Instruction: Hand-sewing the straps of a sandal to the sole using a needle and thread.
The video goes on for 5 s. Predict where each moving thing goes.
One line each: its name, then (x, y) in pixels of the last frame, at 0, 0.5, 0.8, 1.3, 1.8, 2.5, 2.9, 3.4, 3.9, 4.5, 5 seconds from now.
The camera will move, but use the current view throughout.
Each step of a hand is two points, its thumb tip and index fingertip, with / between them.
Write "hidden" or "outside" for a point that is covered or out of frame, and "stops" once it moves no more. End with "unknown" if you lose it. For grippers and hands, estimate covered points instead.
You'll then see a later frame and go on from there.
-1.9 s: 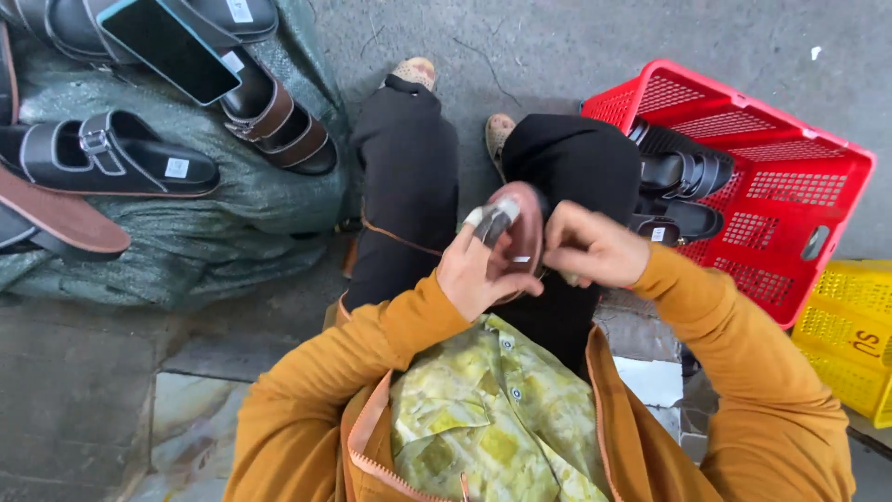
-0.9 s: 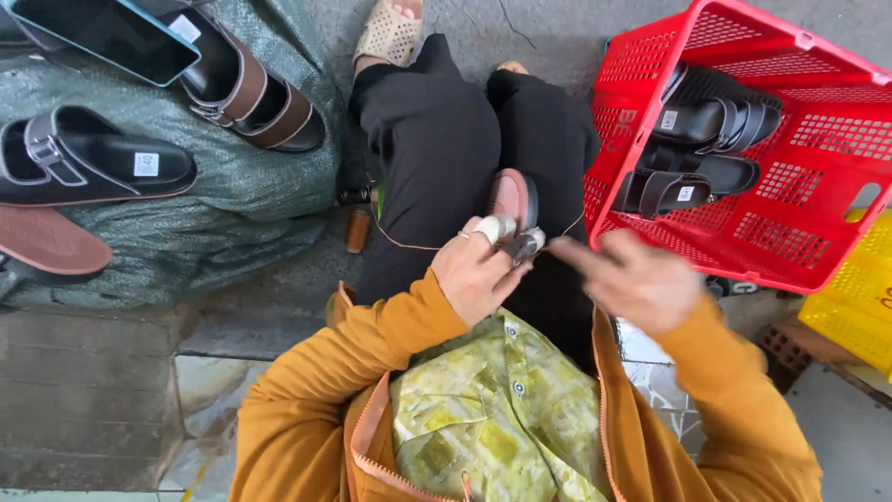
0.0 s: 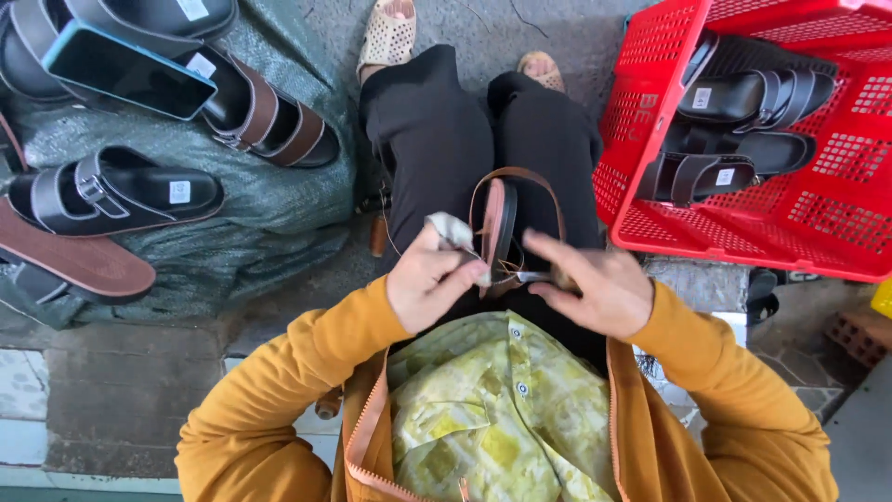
brown-strapped sandal with reddish sole: (498, 234) (512, 226) (511, 234) (510, 227) (502, 228) (509, 221) (510, 226) (510, 223) (511, 227) (516, 219) (512, 205)
sewing awl needle: (541, 278) (541, 250) (544, 256) (533, 244) (514, 243) (537, 250) (550, 254) (544, 238) (519, 228) (545, 226) (570, 224)
brown sewing thread: (523, 173) (460, 211) (401, 240) (526, 162) (491, 158) (546, 257) (520, 259) (453, 172) (418, 183) (410, 233) (539, 234)
left hand: (480, 269)/(472, 289) (385, 121)/(346, 139) (201, 155)/(139, 175) (519, 262)/(500, 223) (487, 257)/(488, 236) (500, 291)/(481, 298) (497, 260)/(480, 265) (428, 90)/(416, 72) (527, 254)/(501, 199) (515, 239)/(505, 225) (526, 262)/(510, 274)
right hand: (536, 289)/(534, 238) (563, 250)/(532, 234) (560, 255)/(531, 244) (555, 252)/(533, 235) (528, 255)/(523, 238) (625, 253)/(604, 251) (552, 276)/(548, 223) (559, 241)/(533, 220) (545, 239)/(532, 223) (596, 247)/(563, 234) (590, 240)/(568, 225)

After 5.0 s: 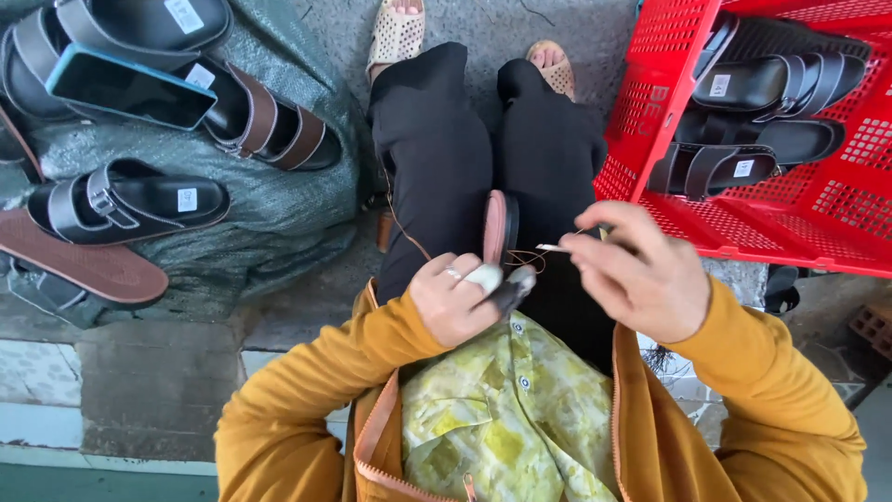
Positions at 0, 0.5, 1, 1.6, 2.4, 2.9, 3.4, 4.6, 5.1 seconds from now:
brown-strapped sandal with reddish sole: (499, 231) (500, 237) (509, 240) (506, 235) (507, 239) (509, 224) (503, 238) (508, 280) (481, 246)
sewing awl needle: (560, 248) (613, 286) (578, 281) (550, 233) (515, 233) (560, 245) (570, 203) (549, 272) (552, 313)
brown sewing thread: (527, 259) (549, 258) (529, 264) (421, 146) (390, 230) (535, 237) (531, 231) (408, 176) (380, 253)
left hand: (512, 291)/(498, 300) (488, 299)/(480, 297) (491, 234)/(517, 241) (512, 254)/(492, 197) (495, 248)/(489, 217) (510, 263)/(495, 271) (499, 267)/(463, 222) (511, 312)/(501, 239) (527, 368)/(517, 335)
right hand: (581, 264)/(558, 249) (564, 278)/(550, 262) (555, 273)/(542, 262) (563, 237)/(529, 227) (539, 249)/(527, 230) (581, 251)/(557, 244) (606, 236)/(599, 182) (561, 274)/(526, 256) (548, 322)/(544, 310)

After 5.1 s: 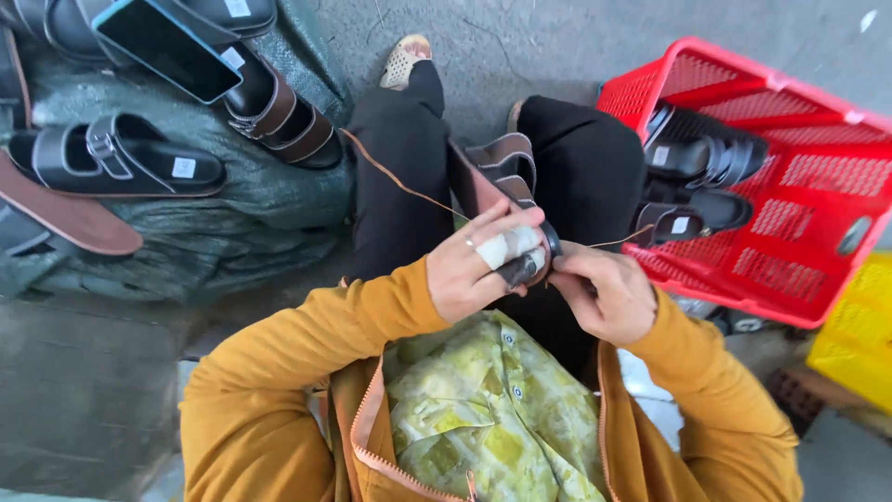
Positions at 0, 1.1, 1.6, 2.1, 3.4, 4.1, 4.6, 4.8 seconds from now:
brown-strapped sandal with reddish sole: (502, 192) (549, 274) (553, 254) (561, 220) (497, 238) (511, 228) stops
sewing awl needle: (555, 265) (585, 285) (619, 273) (629, 254) (533, 256) (525, 245) (533, 243) (533, 247)
brown sewing thread: (411, 191) (481, 239) (404, 234) (397, 220) (416, 217) (397, 244) (405, 239) (413, 244)
left hand: (539, 296)/(532, 263) (450, 334)/(439, 325) (526, 282)/(536, 265) (526, 285)/(549, 264) (499, 294)/(474, 239) (481, 268)/(500, 253) (488, 252)/(480, 220) (498, 258)/(494, 226)
right hand: (548, 278)/(549, 259) (569, 294)/(598, 273) (588, 277)/(630, 248) (600, 255)/(650, 235) (528, 270)/(531, 240) (529, 252)/(531, 239) (541, 250)/(537, 238) (548, 255)/(541, 239)

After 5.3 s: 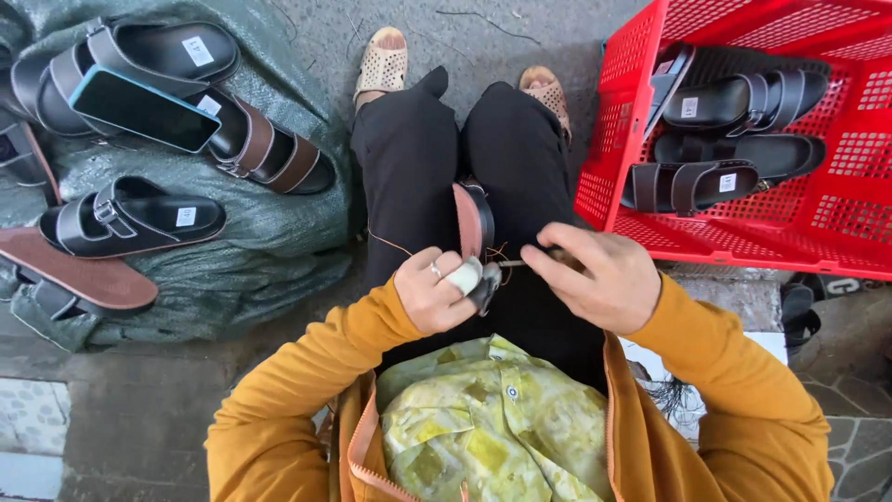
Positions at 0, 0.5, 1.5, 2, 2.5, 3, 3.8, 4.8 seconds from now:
sewing awl needle: (537, 261) (528, 254) (509, 240) (503, 245) hidden hidden (532, 250) (520, 225)
brown sewing thread: (499, 259) (514, 235) (379, 191) (366, 242) (529, 237) (522, 247) (494, 251) (376, 196)
left hand: (486, 282)/(472, 291) (477, 284)/(429, 253) (472, 252)/(451, 212) (471, 284)/(455, 268) (501, 253)/(493, 246) (470, 296)/(459, 296) (464, 269)/(432, 259) (469, 255)/(455, 208)
right hand: (553, 266)/(523, 254) (652, 244)/(636, 202) (530, 245)/(496, 233) (504, 255)/(501, 231) (590, 255)/(551, 234) (711, 218)/(702, 201) (540, 264)/(533, 195) (533, 235)/(498, 225)

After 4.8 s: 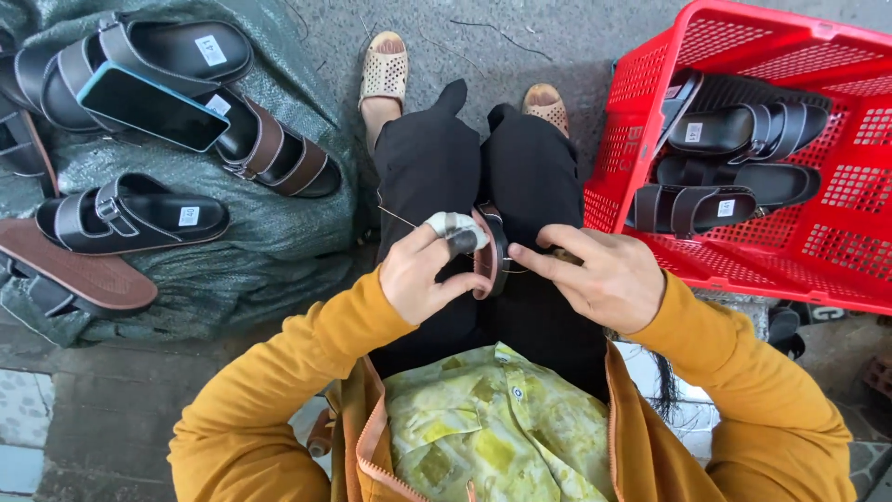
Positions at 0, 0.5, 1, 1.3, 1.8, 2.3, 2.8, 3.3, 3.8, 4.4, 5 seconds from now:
brown-strapped sandal with reddish sole: (489, 252) (491, 249) (493, 237) (494, 253) (479, 285) (489, 310) (487, 281) (486, 278) (486, 288) stops
sewing awl needle: (541, 255) (521, 264) (528, 275) (532, 282) (515, 333) (526, 366) (527, 308) (504, 308) (505, 321) (536, 341) (526, 320)
brown sewing thread: (399, 218) (383, 272) (404, 253) (410, 264) (531, 273) (546, 298) (473, 305) (401, 274) (385, 316) (521, 336) (521, 334)
left hand: (488, 281)/(477, 234) (488, 298)/(469, 288) (527, 274)/(518, 271) (500, 319)/(485, 317) (472, 328)/(454, 315) (453, 305)/(486, 321) (453, 275)/(438, 240) (497, 326)/(464, 307) (490, 322)/(480, 300) (483, 350)/(477, 357) (495, 353)/(482, 361)
right hand: (553, 266)/(519, 254) (527, 280)/(515, 257) (602, 288)/(562, 267) (554, 289)/(535, 281) (515, 347)/(508, 316) (517, 330)/(500, 315) (538, 314)/(509, 299) (520, 315)/(509, 301) (527, 327)/(507, 311) (585, 352)/(570, 329) (552, 329)/(528, 312)

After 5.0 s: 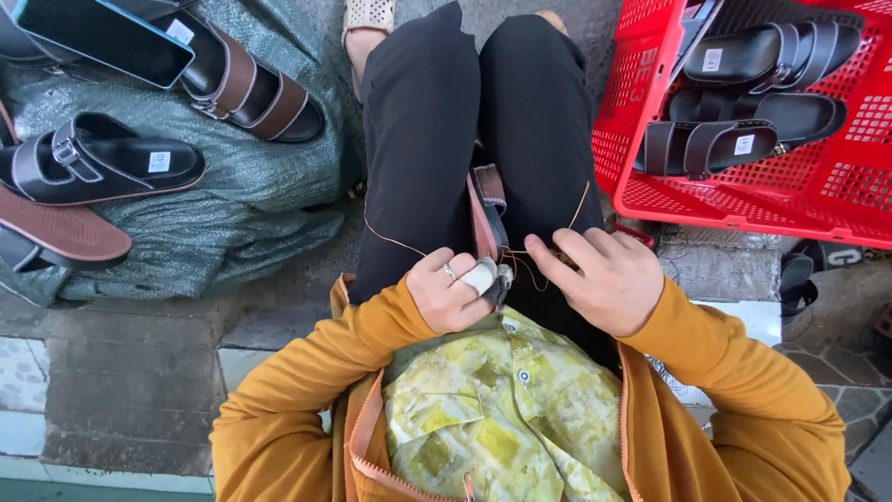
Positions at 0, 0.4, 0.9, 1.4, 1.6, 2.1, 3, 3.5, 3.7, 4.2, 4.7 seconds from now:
brown-strapped sandal with reddish sole: (488, 216) (478, 188) (487, 222) stops
sewing awl needle: (530, 252) (572, 296) (537, 361) (505, 315) (517, 299) (500, 306) (507, 313) (510, 317) (558, 289) (514, 314) (545, 307)
brown sewing thread: (524, 268) (526, 276) (506, 328) (447, 255) (436, 247) (389, 256) (379, 299) (388, 297) (526, 312) (495, 321) (521, 332)
left hand: (495, 289)/(480, 300) (495, 334)/(472, 335) (464, 325)/(446, 320) (405, 124)/(452, 145) (361, 141)/(348, 159) (492, 314)/(466, 282) (509, 311)/(488, 300) (486, 342)/(470, 346) (490, 340)/(470, 347) (494, 347)/(474, 350) (501, 343)/(490, 341)
right hand: (559, 261)/(531, 243) (550, 304)/(541, 262) (528, 333)/(502, 316) (488, 300)/(475, 284) (520, 302)/(503, 281) (531, 312)/(502, 297) (553, 333)/(516, 305) (548, 318)/(527, 304) (578, 305)/(561, 289) (553, 323)/(522, 305) (556, 321)/(542, 305)

